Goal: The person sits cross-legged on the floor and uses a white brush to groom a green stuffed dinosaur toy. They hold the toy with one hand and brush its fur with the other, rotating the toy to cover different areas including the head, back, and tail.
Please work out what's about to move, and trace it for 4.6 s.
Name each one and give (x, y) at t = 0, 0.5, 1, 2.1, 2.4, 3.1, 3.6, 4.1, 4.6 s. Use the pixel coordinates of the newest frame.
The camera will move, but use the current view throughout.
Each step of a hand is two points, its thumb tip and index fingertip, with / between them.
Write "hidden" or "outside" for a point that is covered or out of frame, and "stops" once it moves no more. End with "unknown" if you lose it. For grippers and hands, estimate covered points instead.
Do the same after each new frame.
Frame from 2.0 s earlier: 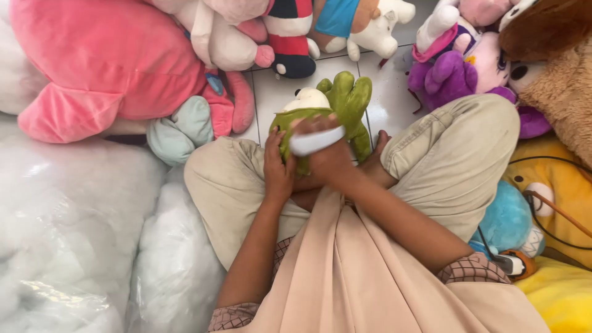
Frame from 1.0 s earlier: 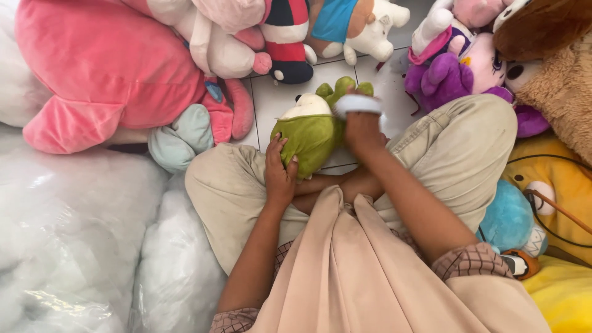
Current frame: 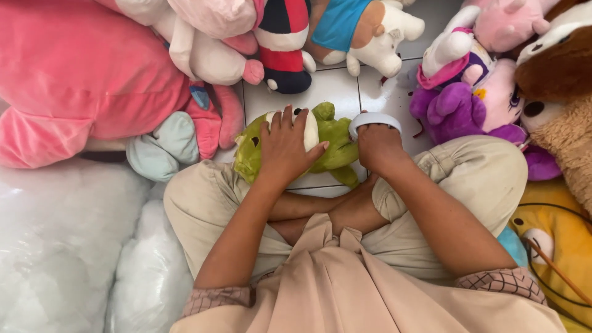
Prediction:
green stuffed dinosaur toy: (310, 146) (303, 142) (306, 142) (309, 146) (308, 151) (309, 138) (308, 132) (305, 128) (295, 119)
white brush with loop handle: (375, 123) (352, 117) (378, 95) (376, 108) (372, 125) (370, 122) (348, 122) (371, 95) (373, 95)
left hand: (327, 145)/(306, 111) (309, 154)/(302, 125) (312, 162)/(308, 137) (312, 175)/(308, 149) (312, 183)/(312, 157) (300, 162)/(283, 139) (311, 129)/(306, 120) (305, 134)/(304, 124) (284, 128)/(282, 116)
right hand: (368, 145)/(369, 141) (342, 133)/(339, 131) (361, 106)/(362, 96) (376, 126)/(374, 114) (363, 144)/(366, 139) (366, 146)/(370, 136) (345, 133)/(339, 103) (338, 122)/(332, 100) (369, 118)/(372, 100)

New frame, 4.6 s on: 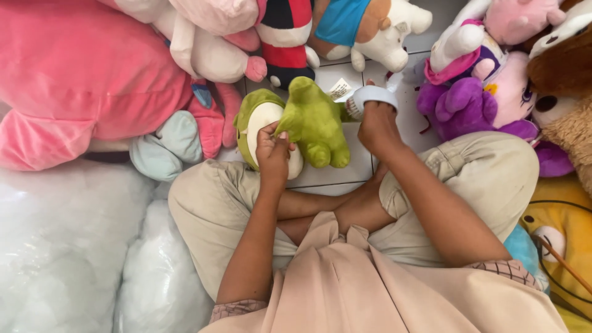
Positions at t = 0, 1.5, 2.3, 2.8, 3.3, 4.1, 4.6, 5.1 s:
green stuffed dinosaur toy: (294, 125) (307, 153) (312, 139) (311, 131) (311, 134) (304, 131) stops
white brush with loop handle: (371, 99) (372, 104) (359, 127) (342, 137) (341, 136) (316, 160) (319, 153) (332, 140)
left hand: (283, 133)/(281, 122) (316, 173)/(321, 164) (297, 171)/(303, 164) (316, 171)/(289, 148) (298, 172)/(295, 154) (280, 166)/(276, 152) (272, 165)/(270, 153) (264, 163)/(262, 153)
right hand: (368, 122)/(370, 104) (365, 114)/(360, 109) (356, 145)/(347, 133) (342, 164)/(337, 130) (343, 159)/(341, 142) (303, 160)/(298, 153) (301, 154)/(302, 149) (327, 143)/(312, 135)

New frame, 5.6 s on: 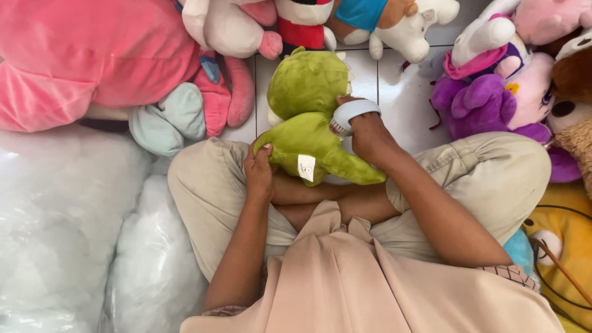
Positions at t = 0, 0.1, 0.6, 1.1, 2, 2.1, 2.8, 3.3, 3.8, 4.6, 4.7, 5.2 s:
green stuffed dinosaur toy: (311, 116) (311, 116) (318, 121) (320, 138) (315, 123) (323, 111) (332, 130) (334, 132) (345, 113) (331, 131) (347, 114) (351, 118)
white brush with loop handle: (353, 116) (351, 117) (377, 96) (347, 107) (373, 108) (326, 147) (382, 83) (384, 92) (339, 139) (368, 102) (331, 148) (316, 154)
left hand: (268, 143)/(266, 134) (271, 143)/(270, 133) (281, 153)/(277, 135) (308, 161)/(306, 152) (281, 93)/(274, 119) (279, 97)/(275, 122) (289, 113)/(288, 136) (302, 120)/(297, 141) (295, 116)/(291, 139) (290, 119)/(296, 138) (292, 118)/(296, 135) (296, 119)/(302, 130)
right hand: (355, 130)/(340, 102) (352, 139)/(345, 93) (366, 116)/(363, 101) (329, 132)/(338, 113) (320, 137)/(352, 90) (297, 162)/(297, 128) (347, 94)/(364, 61) (348, 104)/(360, 72) (310, 154)/(312, 121) (334, 114)/(340, 86) (299, 160)/(300, 139) (281, 173)/(286, 150)

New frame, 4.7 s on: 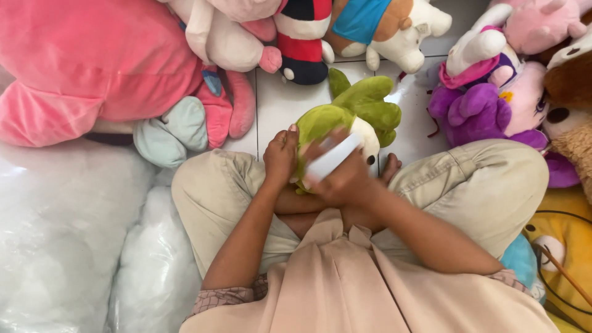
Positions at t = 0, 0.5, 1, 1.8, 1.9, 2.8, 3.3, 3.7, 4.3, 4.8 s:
green stuffed dinosaur toy: (347, 125) (351, 128) (350, 129) (347, 145) (346, 147) (346, 150) (341, 155) (342, 154) (345, 146) (347, 146)
white brush with loop handle: (332, 158) (318, 165) (312, 183) (369, 142) (370, 144) (347, 125) (373, 104) (372, 108) (346, 163) (345, 168)
left hand: (293, 130)/(297, 146) (297, 130)/(303, 141) (297, 131)/(302, 146) (314, 148)/(289, 139) (329, 159)/(289, 140) (313, 166)/(290, 137) (310, 165)/(291, 138) (310, 165)/(290, 135) (300, 160)/(286, 129) (298, 160)/(286, 129)
right hand: (302, 171)/(302, 151) (284, 184)/(289, 161) (286, 206)/(285, 180) (347, 173)/(362, 157) (349, 175)/(361, 156) (317, 143)/(327, 131) (344, 124)/(351, 95) (342, 128)/(348, 105) (327, 201)/(322, 168) (332, 202)/(319, 172)

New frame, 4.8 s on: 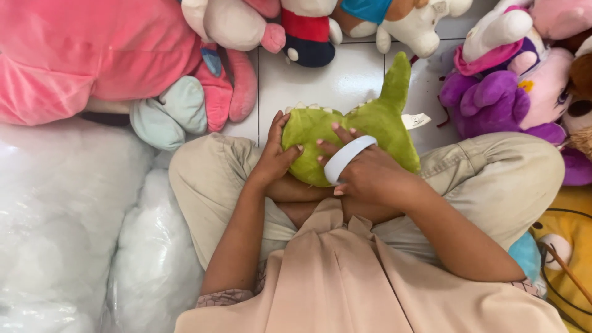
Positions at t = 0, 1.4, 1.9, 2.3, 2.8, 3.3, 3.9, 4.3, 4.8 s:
green stuffed dinosaur toy: (352, 134) (337, 134) (342, 132) (343, 132) (344, 131) (344, 130) (360, 125) (352, 133) (346, 127)
white brush with loop handle: (349, 157) (367, 94) (384, 82) (373, 82) (370, 83) (357, 105) (324, 134) (375, 78) (311, 145)
left hand: (301, 147)/(289, 114) (296, 136)/(277, 115) (296, 137)/(276, 117) (301, 144)/(284, 120) (305, 148)/(293, 124) (306, 149)/(300, 128) (317, 157)/(306, 138) (314, 158)/(289, 126) (286, 133)/(271, 120)
right hand: (334, 192)/(321, 160) (328, 109)/(340, 82) (349, 94)/(363, 66) (341, 95)/(354, 71) (350, 96)/(358, 70) (332, 121)/(340, 94) (288, 155)/(292, 125) (347, 71)/(357, 88) (284, 166)/(288, 134)

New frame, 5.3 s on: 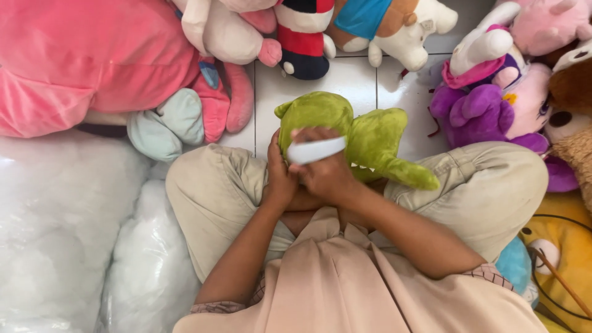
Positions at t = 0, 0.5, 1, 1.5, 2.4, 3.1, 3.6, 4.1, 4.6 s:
green stuffed dinosaur toy: (348, 137) (351, 140) (311, 127) (314, 126) (294, 130) (313, 125) (333, 138) (333, 140) (328, 144)
white brush with loop handle: (316, 150) (327, 135) (378, 101) (368, 115) (349, 142) (350, 132) (388, 94) (383, 101) (378, 96)
left hand: (301, 155)/(277, 129) (300, 157)/(282, 131) (310, 163)/(274, 140) (334, 158)/(297, 131) (284, 156)/(259, 120) (303, 156)/(301, 135) (314, 166)/(314, 145) (308, 167)/(313, 147) (304, 167)/(298, 134)
right hand: (285, 168)/(290, 146) (306, 150)/(311, 123) (361, 113)/(380, 75) (333, 127)/(352, 91) (318, 153)/(331, 124) (311, 149)/(321, 125) (350, 103)/(364, 75) (357, 109)/(363, 92) (357, 100)/(362, 88)

